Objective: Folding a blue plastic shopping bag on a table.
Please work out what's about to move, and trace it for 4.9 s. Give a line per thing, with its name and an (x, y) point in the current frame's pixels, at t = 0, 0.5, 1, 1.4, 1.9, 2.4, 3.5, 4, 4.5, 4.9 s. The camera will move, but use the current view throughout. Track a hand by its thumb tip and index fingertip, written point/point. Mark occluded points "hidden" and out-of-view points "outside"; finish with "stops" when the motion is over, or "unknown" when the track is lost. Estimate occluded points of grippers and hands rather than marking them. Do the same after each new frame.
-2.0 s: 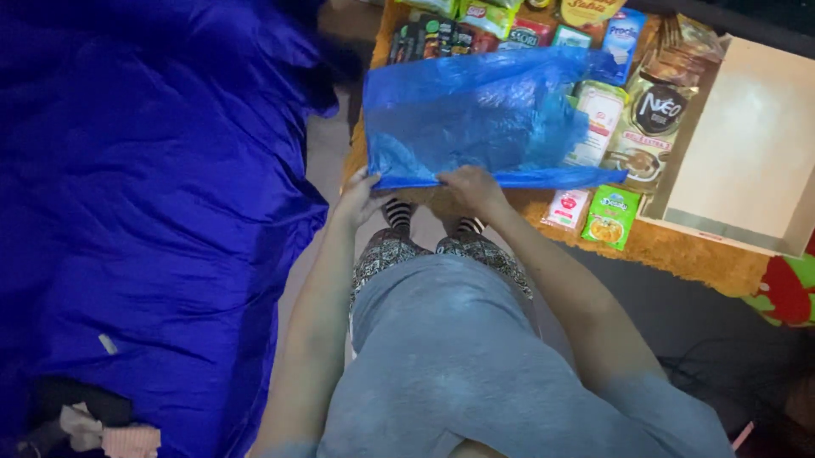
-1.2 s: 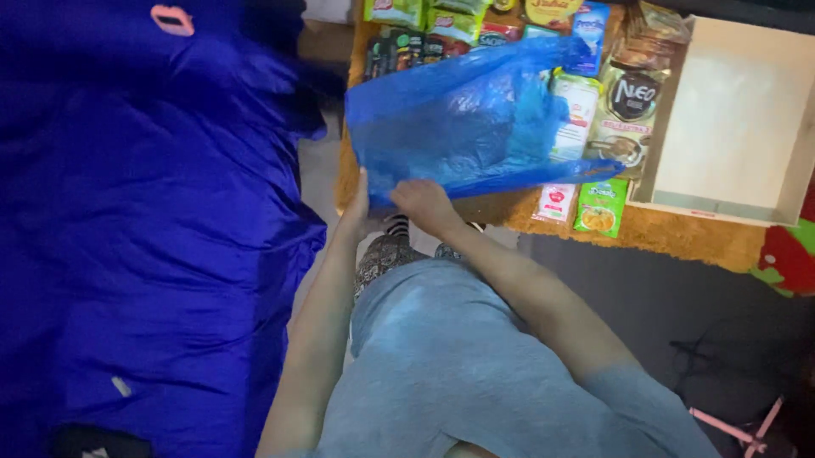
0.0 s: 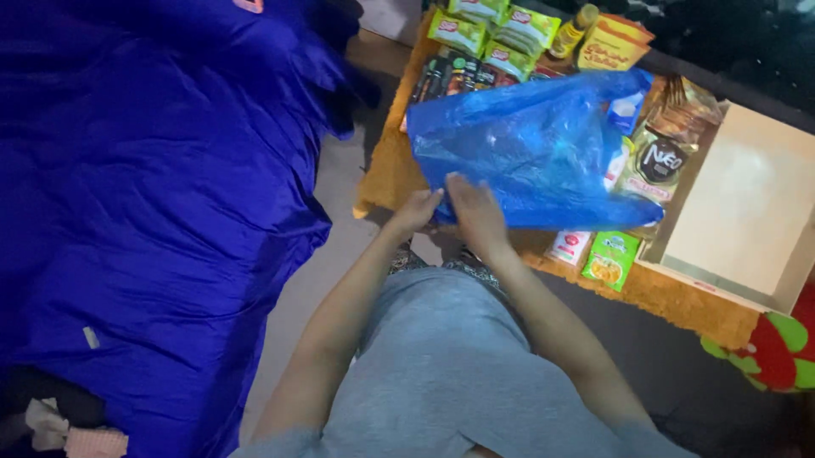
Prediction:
blue plastic shopping bag: (520, 153) (513, 153) (530, 160) (535, 166) (573, 170) (496, 168) (492, 164) (496, 140) (469, 164) (468, 171)
left hand: (444, 190)/(446, 206) (429, 192)/(429, 207) (453, 193)/(462, 206) (438, 131)/(442, 128) (502, 141)/(491, 139) (422, 99)/(422, 98) (408, 112)/(401, 125) (398, 94)/(396, 99) (388, 190)/(377, 188) (379, 194)/(380, 190)
right hand: (454, 210)/(456, 176) (615, 213)/(611, 202) (474, 229)/(469, 192) (508, 255)/(492, 228) (505, 159)/(543, 70) (611, 187)/(618, 180) (581, 130)/(601, 132) (686, 122)/(714, 108) (539, 210)/(568, 199) (551, 171)/(570, 177)

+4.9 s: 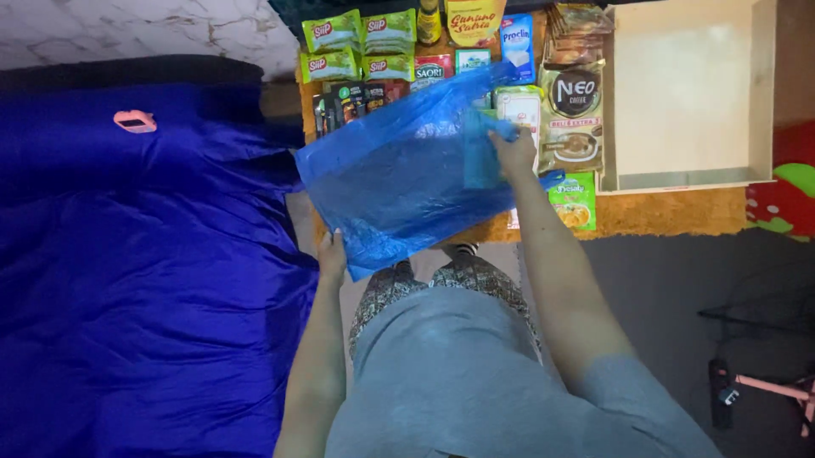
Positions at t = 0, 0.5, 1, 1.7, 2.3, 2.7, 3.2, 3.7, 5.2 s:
blue plastic shopping bag: (410, 168) (418, 166) (433, 149) (435, 145) (435, 133) (431, 139) (435, 137) (420, 135) (421, 140)
left hand: (337, 227)/(339, 222) (335, 219)/(335, 228) (344, 207)/(366, 210) (352, 202)/(356, 204) (357, 201)/(358, 207) (345, 198)/(346, 207) (354, 196)/(362, 195) (369, 226)/(368, 212) (340, 206)/(340, 214)
right hand: (489, 132)/(513, 127) (518, 121)/(521, 127) (383, 254)/(360, 212) (554, 161)/(544, 148) (406, 233)/(406, 196) (567, 163)/(556, 144) (402, 234)/(382, 217) (388, 206)/(386, 199) (432, 216)/(420, 175)

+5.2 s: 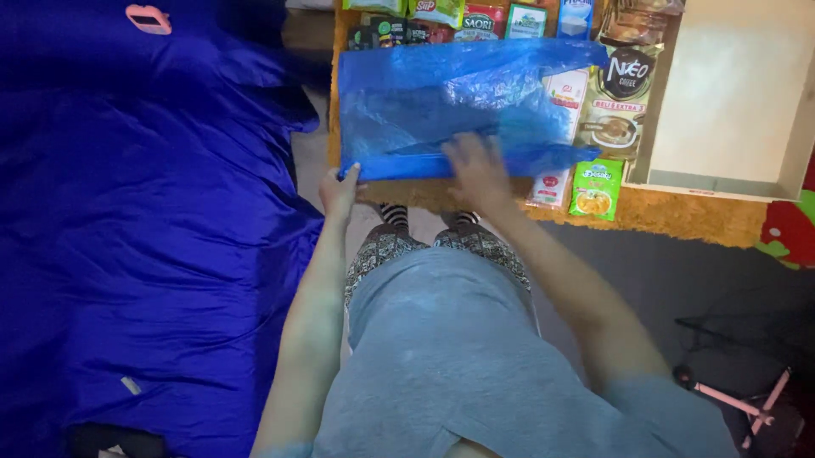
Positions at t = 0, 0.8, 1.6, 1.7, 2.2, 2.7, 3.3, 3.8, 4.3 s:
blue plastic shopping bag: (456, 109) (458, 112) (465, 98) (465, 95) (470, 94) (464, 108) (456, 104) (459, 100) (464, 98)
left hand: (357, 164)/(354, 173) (361, 169)/(348, 164) (372, 168)/(376, 172) (376, 169)/(378, 168) (381, 175)/(386, 174) (354, 172)/(353, 168) (359, 174)/(361, 170) (359, 172)/(359, 167) (368, 171)/(368, 168)
right hand: (452, 191)/(448, 146) (458, 180)/(450, 159) (575, 151)/(578, 114) (513, 170)/(530, 154) (415, 162)/(405, 163) (585, 118)/(575, 106) (587, 136)/(570, 129) (581, 137)/(576, 127) (385, 196)/(388, 151)

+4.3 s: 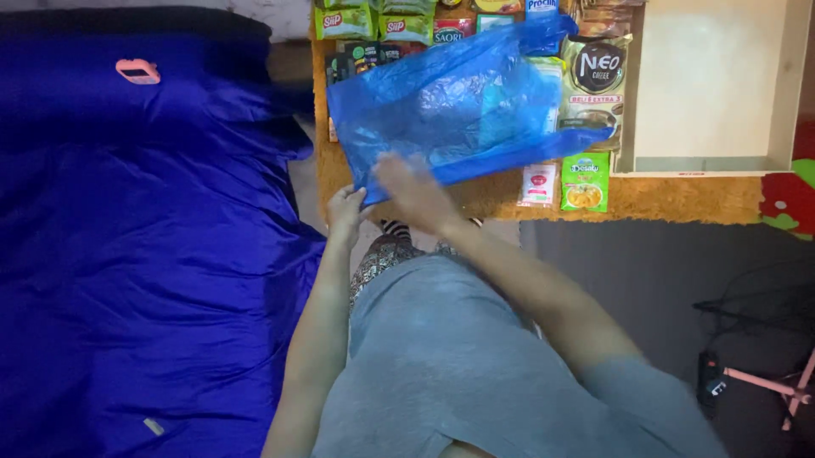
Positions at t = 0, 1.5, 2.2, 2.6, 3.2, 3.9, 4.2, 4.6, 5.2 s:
blue plastic shopping bag: (448, 109) (451, 112) (442, 115) (446, 118) (440, 116) (435, 124) (433, 128) (442, 126) (450, 119)
right hand: (378, 212)/(378, 168) (377, 202)/(367, 166) (541, 147)/(544, 125) (419, 193)/(409, 186) (403, 175)/(408, 168) (455, 168)/(465, 158) (494, 146)/(508, 136) (398, 186)/(391, 199) (514, 113)/(518, 105)

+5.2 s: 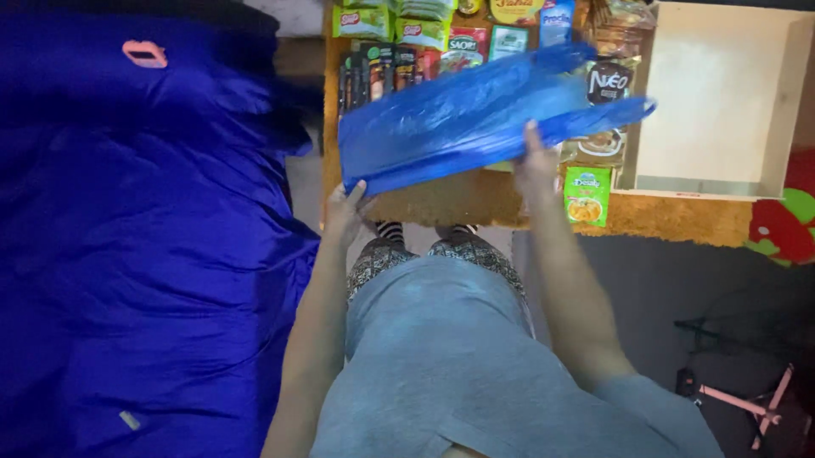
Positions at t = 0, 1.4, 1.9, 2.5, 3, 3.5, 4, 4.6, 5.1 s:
blue plastic shopping bag: (465, 125) (479, 129) (484, 135) (480, 131) (488, 134) (472, 127) (480, 130) (473, 130) (465, 136)
left hand: (362, 182)/(365, 178) (385, 180)/(387, 178) (389, 188)/(391, 183) (381, 176)/(383, 172) (391, 183)/(393, 181) (381, 181)/(382, 177) (390, 183)/(393, 180) (372, 176)/(381, 177) (367, 172)/(375, 173)
right hand: (530, 123)/(532, 115) (510, 158)/(523, 134) (446, 179)/(437, 159) (589, 164)/(588, 134) (410, 186)/(397, 160) (591, 169)/(593, 139) (431, 202)/(413, 166) (493, 176)/(488, 168) (557, 169)/(552, 154)

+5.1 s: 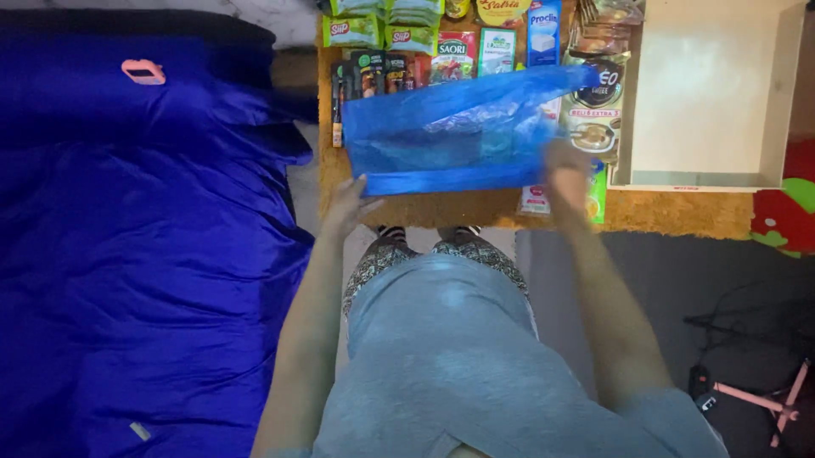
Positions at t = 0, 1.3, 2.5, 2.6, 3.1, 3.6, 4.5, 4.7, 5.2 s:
blue plastic shopping bag: (458, 135) (467, 134) (469, 134) (469, 133) (473, 134) (465, 133) (484, 145) (482, 145) (498, 138)
left hand: (363, 175)/(372, 176) (372, 180)/(380, 180) (373, 189)/(371, 190) (373, 192)/(364, 179) (375, 195)/(368, 182) (367, 181)/(376, 182) (376, 178)/(384, 181) (378, 178)/(386, 180) (388, 176)/(392, 191)
right hand: (551, 165)/(546, 150) (434, 194)/(419, 175) (432, 171)/(443, 165) (431, 172)/(442, 161) (390, 205)/(379, 180) (441, 174)/(436, 167) (588, 165)/(584, 155) (594, 166)/(594, 144) (400, 203)/(389, 163)

